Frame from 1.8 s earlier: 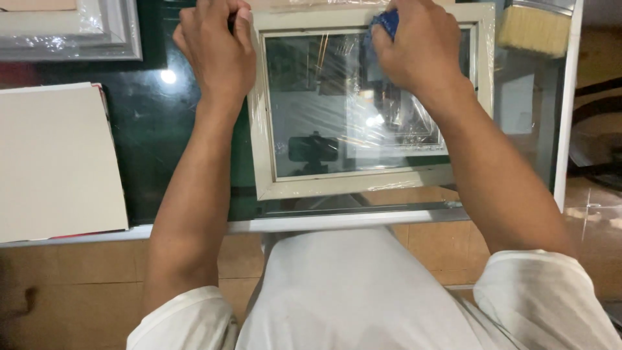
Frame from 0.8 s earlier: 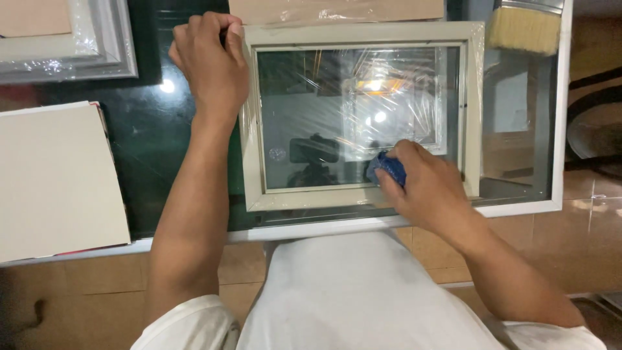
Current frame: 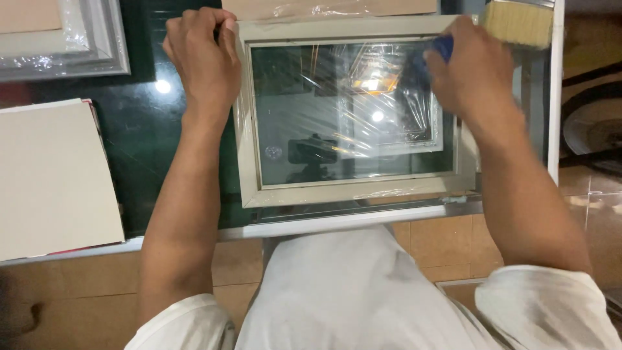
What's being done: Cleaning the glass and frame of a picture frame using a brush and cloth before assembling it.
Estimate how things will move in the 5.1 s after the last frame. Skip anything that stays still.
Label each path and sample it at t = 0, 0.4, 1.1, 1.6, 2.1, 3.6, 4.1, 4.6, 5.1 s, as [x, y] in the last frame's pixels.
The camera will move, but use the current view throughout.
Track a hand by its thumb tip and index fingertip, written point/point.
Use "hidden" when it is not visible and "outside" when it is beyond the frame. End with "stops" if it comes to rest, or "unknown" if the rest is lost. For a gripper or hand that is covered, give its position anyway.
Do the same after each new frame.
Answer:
blue denim cloth: [437, 52] [299, 52] [273, 82] [430, 80] [369, 102] [365, 150] [294, 152] [308, 53] [443, 45]
right hand: [434, 61]/[446, 47] [299, 63]/[312, 38] [287, 91]/[289, 72] [435, 98]/[424, 74] [389, 121]/[366, 104] [388, 165]/[363, 149] [312, 172]/[297, 149] [329, 64]/[314, 38] [459, 61]/[456, 36]

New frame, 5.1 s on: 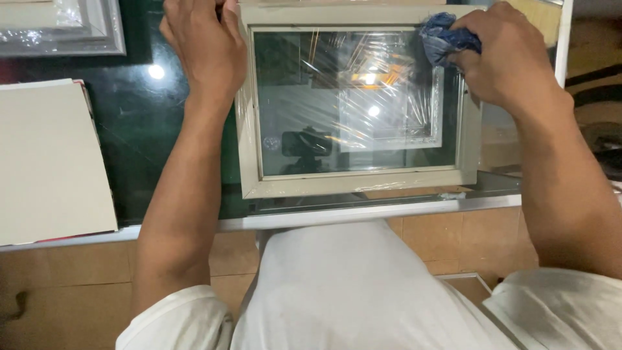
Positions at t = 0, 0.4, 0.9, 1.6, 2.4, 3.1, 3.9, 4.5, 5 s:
blue denim cloth: [447, 40] [449, 53] [306, 48] [268, 102] [274, 58] [466, 45] [469, 152] [286, 144] [460, 106]
right hand: [463, 57]/[461, 31] [457, 74]/[464, 57] [317, 71]/[313, 52] [295, 120]/[269, 96] [298, 79]/[282, 52] [476, 57]/[473, 61] [477, 170]/[467, 150] [320, 155]/[281, 122] [475, 119]/[466, 95]

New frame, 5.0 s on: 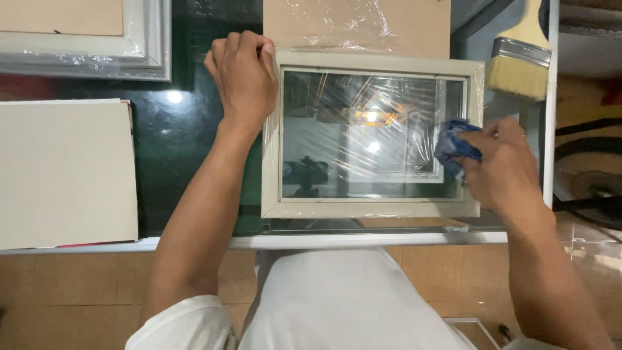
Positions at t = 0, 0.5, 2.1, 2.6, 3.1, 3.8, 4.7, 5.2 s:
blue denim cloth: [456, 146] [306, 110] [592, 150] stops
tulip-print paper insert: [61, 174] [61, 174] hidden hidden hidden [369, 105] [370, 98] [359, 138]
right hand: [468, 158]/[460, 137] [319, 125]/[307, 103] [463, 154]/[467, 144] [458, 155]/[456, 153] [416, 168]/[444, 101] [456, 145]/[459, 149] [458, 153]/[476, 137] [425, 155]/[446, 120]

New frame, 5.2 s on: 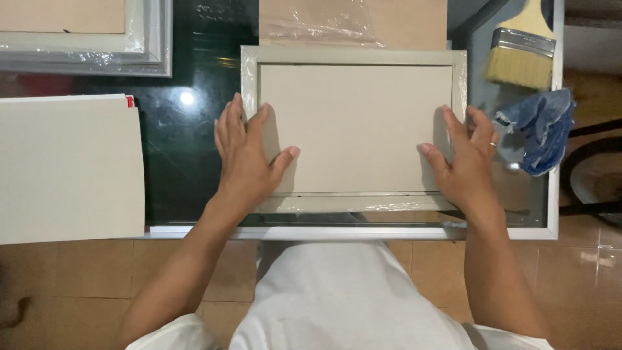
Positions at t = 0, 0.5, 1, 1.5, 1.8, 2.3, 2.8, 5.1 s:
clear plastic film: [321, 23] [321, 23] [332, 10] outside outside outside outside [343, 112]
left hand: [295, 148]/[267, 105] [293, 139]/[267, 100] [306, 14]/outside [295, 6]/[293, 12] outside outside outside [362, 206]/[361, 160]
right hand: [423, 146]/[445, 111] [415, 150]/[441, 118] [361, 52]/[372, 22] [353, 22]/[360, 13] outside outside unknown

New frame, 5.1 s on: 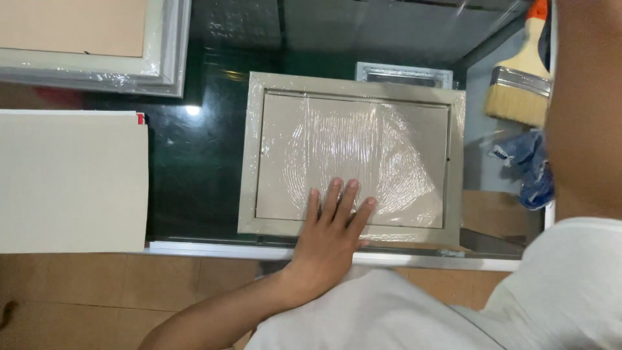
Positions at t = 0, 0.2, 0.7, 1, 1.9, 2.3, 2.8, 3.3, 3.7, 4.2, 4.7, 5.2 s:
white picture frame with glass: [352, 158] [352, 158] [352, 158] [352, 158] [352, 158] [359, 162] [359, 157] [356, 163] [358, 166] [356, 170] stops
clear plastic film: [355, 163] [392, 216] hidden hidden hidden hidden hidden hidden hidden hidden hidden hidden
brown backing board: hidden [379, 107] [365, 183] [362, 175] [362, 172] [359, 163] [359, 159] [356, 162] [359, 166] [356, 170] stops
left hand: [367, 241]/[368, 197] [371, 247]/[374, 203] [361, 254]/[360, 245] [365, 260]/[363, 243] [304, 211]/[296, 186] [299, 91]/[305, 84] [308, 92]/[306, 86] [259, 152]/[251, 168] [262, 162]/[248, 166] [293, 214]/[292, 213] [295, 223]/[288, 232] [252, 163]/[231, 153]

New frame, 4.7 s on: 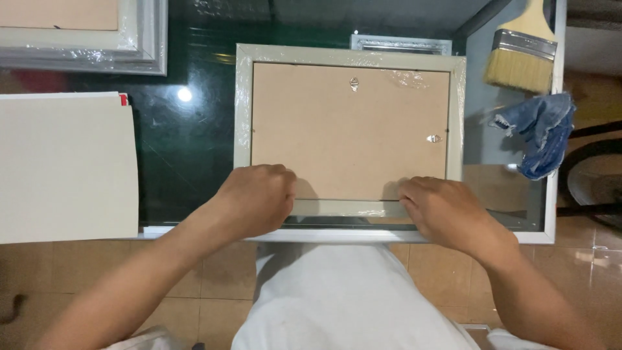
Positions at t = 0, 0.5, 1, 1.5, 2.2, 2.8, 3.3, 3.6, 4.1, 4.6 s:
white picture frame with glass: [350, 131] [346, 130] [390, 39] [358, 143] [360, 134] [100, 2] outside outside outside outside
blue denim cloth: [538, 131] [538, 131] [538, 131] [538, 131] [538, 131] [538, 131] [538, 131] [538, 131] [538, 104] [358, 142]
tulip-print paper insert: hidden hidden hidden [358, 143] [360, 134] [94, 2] outside outside outside outside
brown backing board: [350, 132] [347, 130] [385, 39] hidden hidden hidden hidden hidden hidden hidden
left hand: [289, 190]/[281, 200] [240, 130]/[217, 121] [230, 69]/[183, 46] [233, 120]/[212, 140] [337, 271]/[353, 245] outside outside [1, 17]/outside outside/[36, 57] [356, 177]/[365, 120]
right hand: [410, 197]/[404, 204] [441, 144]/[471, 130] [493, 90]/[562, 57] [505, 132]/[506, 146] [498, 134]/[510, 125] [464, 127]/[495, 97] [446, 124]/[459, 98] [435, 132]/[441, 112] [520, 107]/[576, 80] [365, 139]/[373, 71]

